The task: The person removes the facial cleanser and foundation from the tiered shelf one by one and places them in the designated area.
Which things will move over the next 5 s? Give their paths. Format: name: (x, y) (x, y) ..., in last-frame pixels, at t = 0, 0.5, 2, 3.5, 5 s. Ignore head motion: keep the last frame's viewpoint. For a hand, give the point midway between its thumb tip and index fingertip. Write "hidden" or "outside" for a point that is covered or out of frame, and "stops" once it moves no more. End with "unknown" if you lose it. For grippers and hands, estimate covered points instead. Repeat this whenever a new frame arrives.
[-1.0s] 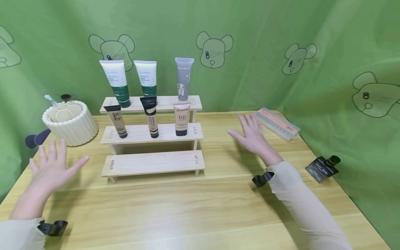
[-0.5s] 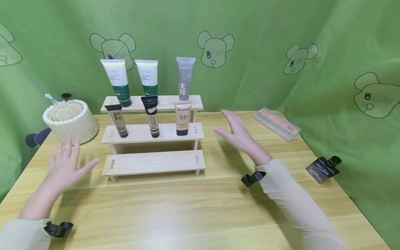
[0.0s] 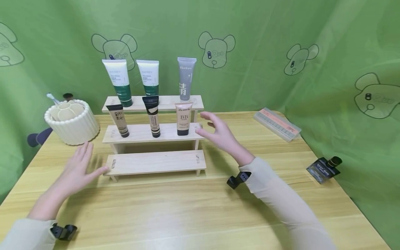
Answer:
pink BB cream tube: (183, 119) (184, 119) (191, 118) (218, 129) (217, 136)
left hand: (110, 153) (118, 159) (123, 164) (123, 165) unknown
right hand: (208, 121) (198, 121) (204, 122) (229, 130) (233, 123)

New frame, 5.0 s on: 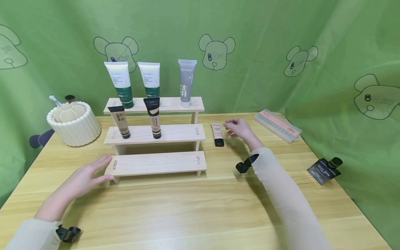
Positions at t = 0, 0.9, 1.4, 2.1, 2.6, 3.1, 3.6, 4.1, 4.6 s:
black and beige foundation tube: (154, 118) (154, 118) (154, 118) (154, 118) (158, 117) (183, 111) (217, 109) (233, 117) (235, 127)
right hand: (234, 124) (198, 120) (175, 124) (168, 124) (171, 123) (193, 119) (225, 117) (243, 122) (246, 129)

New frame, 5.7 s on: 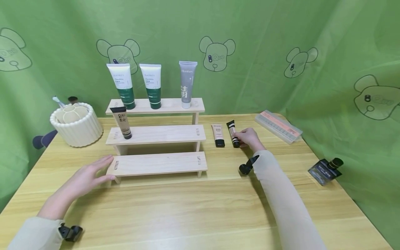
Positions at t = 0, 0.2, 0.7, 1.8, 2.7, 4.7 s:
tan foundation tube with black cap: (123, 123) (123, 123) (123, 123) (123, 123) (123, 123) (174, 119)
right hand: (245, 134) (245, 134) (247, 127) (187, 124) (142, 127) (185, 123)

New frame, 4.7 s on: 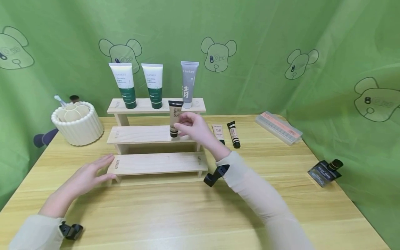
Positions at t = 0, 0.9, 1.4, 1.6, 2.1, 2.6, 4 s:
tan foundation tube with black cap: (175, 119) (230, 117) (245, 122) (249, 124) (252, 132) stops
right hand: (186, 123) (239, 121) (255, 124) (259, 126) (262, 132) (261, 134) (259, 120)

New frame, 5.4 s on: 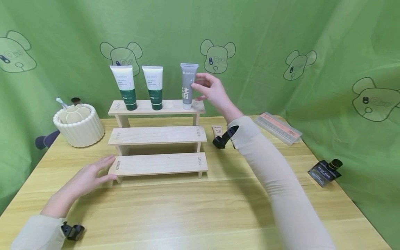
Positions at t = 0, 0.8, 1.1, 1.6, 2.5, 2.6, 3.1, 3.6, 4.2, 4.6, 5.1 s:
gray facial cleanser tube: (188, 85) (189, 86) (194, 89) (208, 112) (224, 159) (225, 162) (226, 168) (227, 169) stops
right hand: (203, 81) (202, 83) (207, 85) (222, 107) (236, 151) (235, 154) (236, 160) (237, 161) (240, 158) (238, 141) (219, 113)

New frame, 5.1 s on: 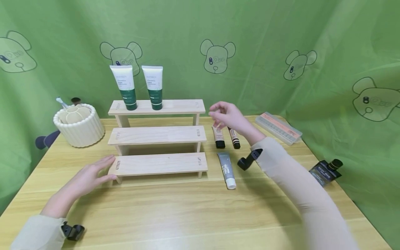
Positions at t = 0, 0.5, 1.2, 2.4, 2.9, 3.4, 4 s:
white and green cleanser tube: (154, 87) (154, 87) (154, 87) (161, 92) (189, 96) (216, 115) (238, 143)
right hand: (219, 113) (193, 99) (171, 90) (176, 92) (202, 96) (229, 114) (251, 141)

